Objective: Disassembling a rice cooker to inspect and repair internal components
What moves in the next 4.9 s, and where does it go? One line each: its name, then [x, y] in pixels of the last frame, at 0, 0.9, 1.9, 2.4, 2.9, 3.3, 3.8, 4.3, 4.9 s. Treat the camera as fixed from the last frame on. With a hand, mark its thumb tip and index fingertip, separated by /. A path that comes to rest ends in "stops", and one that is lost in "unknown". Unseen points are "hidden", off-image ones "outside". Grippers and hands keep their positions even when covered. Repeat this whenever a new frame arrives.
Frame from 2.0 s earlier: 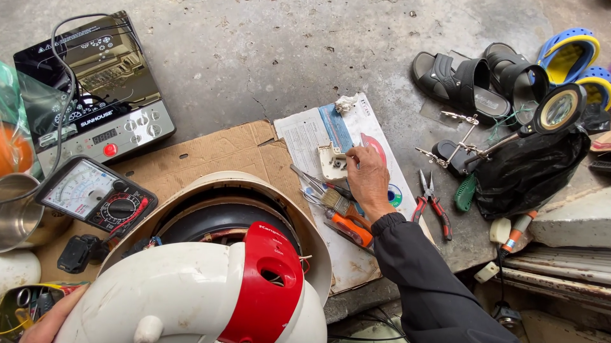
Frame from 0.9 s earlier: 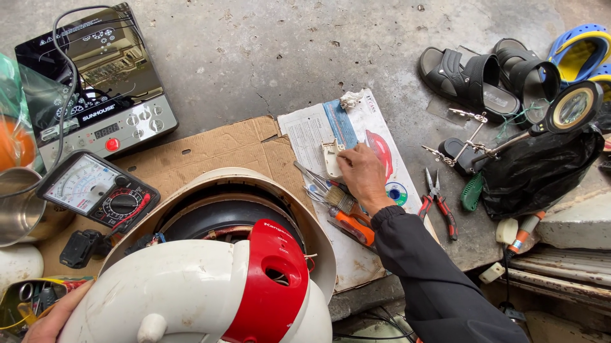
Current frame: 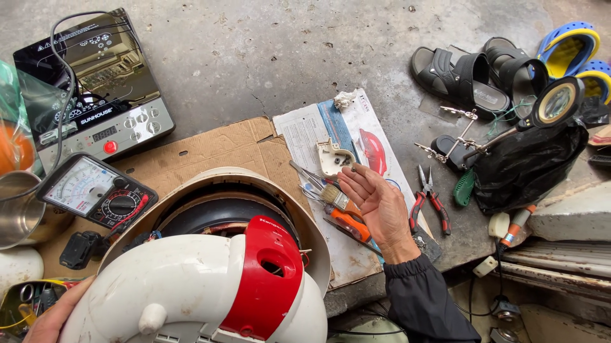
white and red rice cooker: [202, 278] outside outside outside [217, 342] outside outside outside outside
left hand: [110, 333]/[99, 269] outside/[114, 285] [140, 311]/[159, 314] [155, 298]/[165, 310] [161, 291]/[167, 306] [141, 316]/[159, 316] outside/[151, 334] outside/[145, 340] outside/[139, 335]
right hand: [369, 173]/[354, 168] [335, 321]/[334, 307] [302, 318]/[309, 303] [301, 319]/[306, 304] [290, 311]/[301, 313] [282, 311]/[304, 313] [298, 312]/[306, 302] [275, 335]/[283, 325] [269, 336]/[277, 329]

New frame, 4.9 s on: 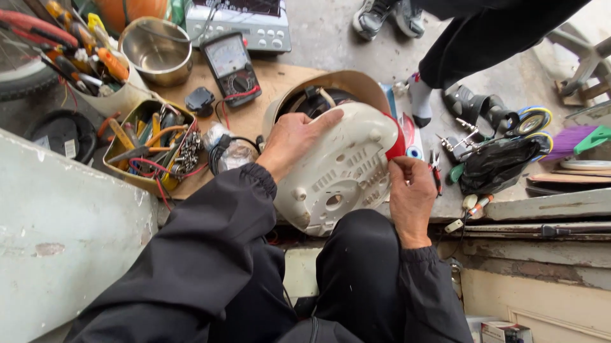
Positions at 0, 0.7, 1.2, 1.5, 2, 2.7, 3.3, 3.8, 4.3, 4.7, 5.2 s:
white and red rice cooker: [336, 162] [331, 162] [330, 164] [329, 164] [340, 162] [361, 158] [360, 161] [355, 163] [347, 161] [352, 161] [363, 163]
orange and grey screwdriver: [401, 155] [401, 155] [401, 155] [401, 155] [401, 155] [401, 155] [401, 155] [401, 155] [401, 155] [405, 158] [498, 196]
left hand: [340, 115]/[319, 136] [333, 115]/[318, 137] [329, 115]/[314, 137] [330, 117]/[314, 140] [332, 115]/[310, 137] [364, 150]/[324, 123] [360, 156]/[333, 127] [353, 156]/[326, 125] [337, 158]/[311, 120] [341, 156]/[316, 123] [365, 152]/[329, 117]
right hand: [391, 161]/[396, 158] [389, 161]/[400, 156] [390, 159]/[394, 163] [391, 168]/[396, 163] [393, 163]/[396, 164] [401, 163]/[403, 164] [402, 164]/[406, 167] [404, 167]/[408, 170] [429, 169]/[426, 171] [407, 169]/[410, 174] [514, 217]/[517, 202]

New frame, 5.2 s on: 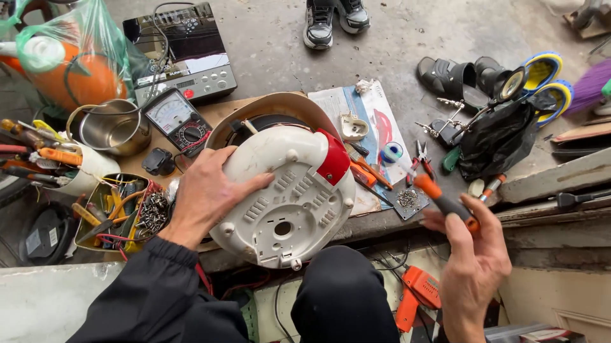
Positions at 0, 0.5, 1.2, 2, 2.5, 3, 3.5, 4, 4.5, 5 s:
white and red rice cooker: [282, 189] [274, 193] [272, 194] stops
orange and grey screwdriver: [434, 193] [403, 228] [393, 225] [379, 210] [383, 202] [386, 203] [381, 207] [383, 206] [382, 210] [378, 212]
right hand: [455, 217]/[460, 196] [429, 248]/[428, 229] [417, 246]/[424, 227] [384, 222]/[395, 203] [384, 199]/[407, 193] [382, 215]/[408, 183] [383, 216]/[395, 191] [385, 210]/[402, 198] [385, 213]/[401, 206] [379, 215]/[395, 209]

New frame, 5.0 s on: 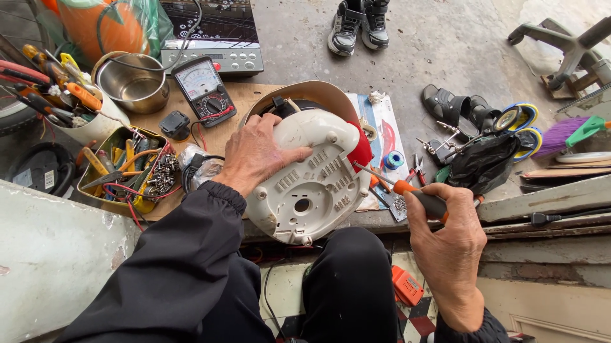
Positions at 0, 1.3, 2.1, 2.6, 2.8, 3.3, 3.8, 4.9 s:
orange and grey screwdriver: [411, 192] [406, 198] [403, 197] [402, 196] [403, 195] [402, 193] [403, 194] [389, 222]
left hand: [311, 153]/[281, 123] [310, 153]/[281, 124] [314, 154]/[280, 126] [314, 155]/[279, 124] [314, 155]/[279, 125] [313, 154]/[279, 126] [313, 154]/[279, 125] [297, 152]/[273, 125]
right hand: [411, 195]/[428, 191] [402, 213]/[425, 196] [399, 202]/[422, 201] [400, 199]/[423, 204] [400, 198]/[423, 204] [399, 192]/[423, 203] [402, 194]/[421, 198] [387, 227]/[383, 232]

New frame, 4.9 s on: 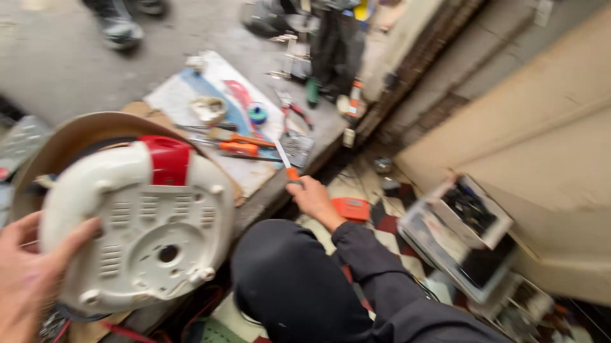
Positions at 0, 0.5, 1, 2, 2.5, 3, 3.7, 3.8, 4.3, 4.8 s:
white and red rice cooker: [134, 219] [131, 217] [132, 218] [132, 232] [80, 203] [48, 187] [98, 192] [100, 194] [126, 186] [139, 219]
orange and grey screwdriver: [293, 175] [282, 127] [270, 123] stops
left hand: [94, 225]/[51, 215] [93, 227]/[51, 222] [93, 229]/[53, 219] [62, 234]/[2, 217] [26, 246]/outside [48, 240]/outside [59, 236]/outside [64, 236]/outside [70, 219]/[11, 205] [76, 256]/[32, 240]
right hand: [289, 186]/[293, 189] [276, 134]/[280, 143] [226, 141]/[232, 140] [200, 208]/[216, 169] [164, 201]/[193, 183] [138, 211]/[175, 207] [230, 207]/[236, 193] [235, 191]/[237, 182] [235, 165]/[225, 170] [226, 185]/[216, 205]

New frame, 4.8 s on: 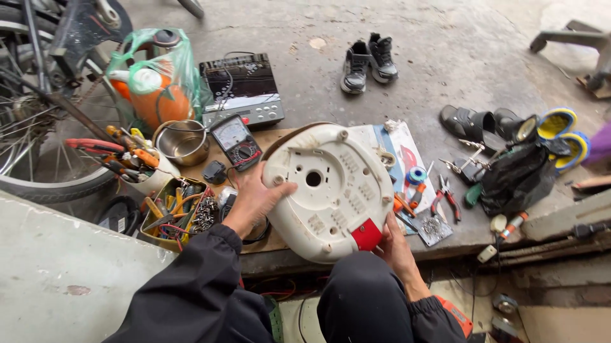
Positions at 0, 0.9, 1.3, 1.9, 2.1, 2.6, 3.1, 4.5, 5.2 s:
white and red rice cooker: [327, 192] [325, 187] [319, 189] [314, 183] [316, 181] [314, 170] [312, 172] [294, 192] [300, 189]
crumpled white tissue: [390, 126] [390, 126] [390, 126] [390, 126] [390, 126] [393, 127] [330, 116] [368, 185] [374, 196]
left hand: [297, 189]/[275, 166] [287, 178]/[265, 156] [285, 181]/[261, 155] [289, 184]/[257, 156] [289, 192]/[258, 160] [278, 198]/[250, 164] [289, 208]/[252, 165] [265, 185]/[250, 149] [274, 183]/[260, 145]
right hand: [391, 210]/[362, 219] [384, 207]/[363, 211] [382, 206]/[370, 209] [401, 168]/[393, 173] [395, 131]/[397, 129] [389, 131]/[389, 131] [329, 114]/[326, 117] [368, 185]/[366, 186] [375, 200]/[373, 196]

